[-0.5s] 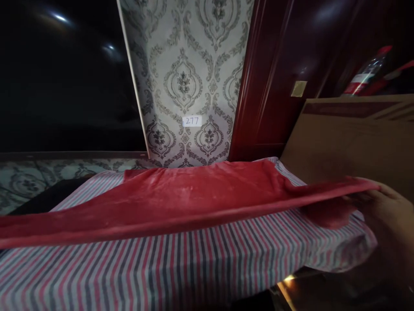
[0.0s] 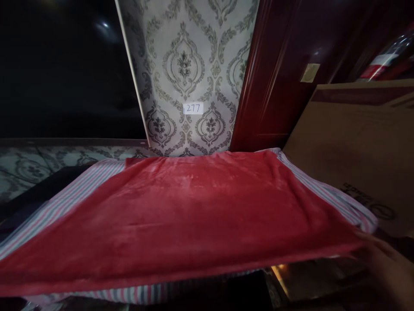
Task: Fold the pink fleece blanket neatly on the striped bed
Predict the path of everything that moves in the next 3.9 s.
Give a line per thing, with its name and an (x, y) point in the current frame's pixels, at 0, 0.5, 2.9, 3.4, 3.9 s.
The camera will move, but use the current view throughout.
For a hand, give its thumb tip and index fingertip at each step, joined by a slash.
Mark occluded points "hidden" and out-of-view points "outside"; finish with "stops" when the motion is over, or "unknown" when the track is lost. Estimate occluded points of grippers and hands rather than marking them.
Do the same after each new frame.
large coral-red fleece blanket: hidden hidden (200, 194) (197, 188) (193, 181)

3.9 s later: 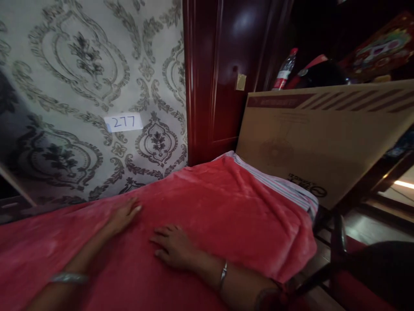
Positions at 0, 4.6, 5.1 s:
large coral-red fleece blanket: (146, 242) (173, 221) (178, 220)
left hand: (135, 208)/(134, 199) (154, 208)/(151, 200) (153, 215)/(151, 204)
right hand: (153, 256)/(148, 244) (290, 179)/(286, 178) (234, 159)/(236, 159)

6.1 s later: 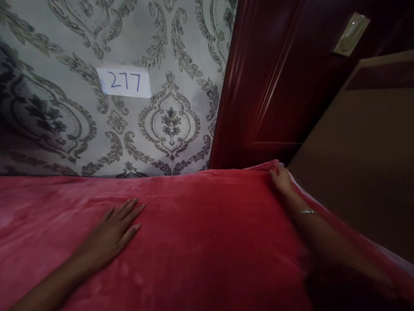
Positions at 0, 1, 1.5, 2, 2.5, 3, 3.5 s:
left hand: (138, 225)/(145, 206) (142, 217)/(142, 200) (23, 308)/(46, 258) outside unknown

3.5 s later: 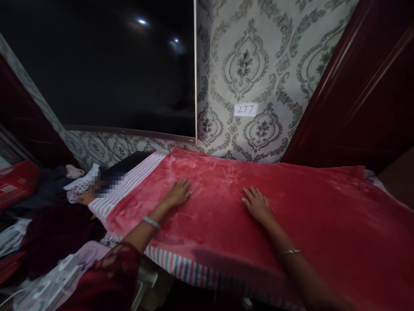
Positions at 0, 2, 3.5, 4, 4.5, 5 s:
left hand: (190, 193)/(190, 182) (170, 168)/(167, 164) (202, 183)/(202, 177) (201, 183)/(202, 177) stops
right hand: (245, 200)/(244, 191) (243, 204)/(243, 195) (242, 200)/(242, 190) (208, 189)/(208, 180) (286, 198)/(288, 192) (354, 221)/(363, 219)

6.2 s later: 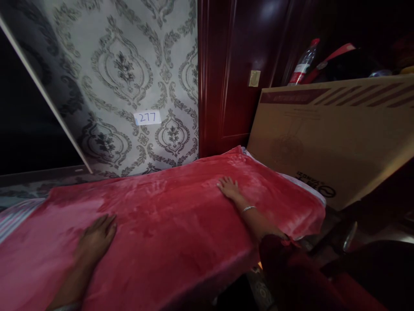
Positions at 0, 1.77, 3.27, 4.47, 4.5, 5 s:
left hand: (113, 226)/(116, 217) (135, 197)/(134, 199) (121, 200)/(117, 195) (153, 206)/(151, 196) (153, 206)/(151, 196) (148, 206)/(148, 199)
right hand: (218, 184)/(219, 179) (208, 195)/(203, 191) (208, 194)/(203, 190) (257, 175)/(260, 173) (260, 176)/(263, 174) (261, 194)/(266, 190)

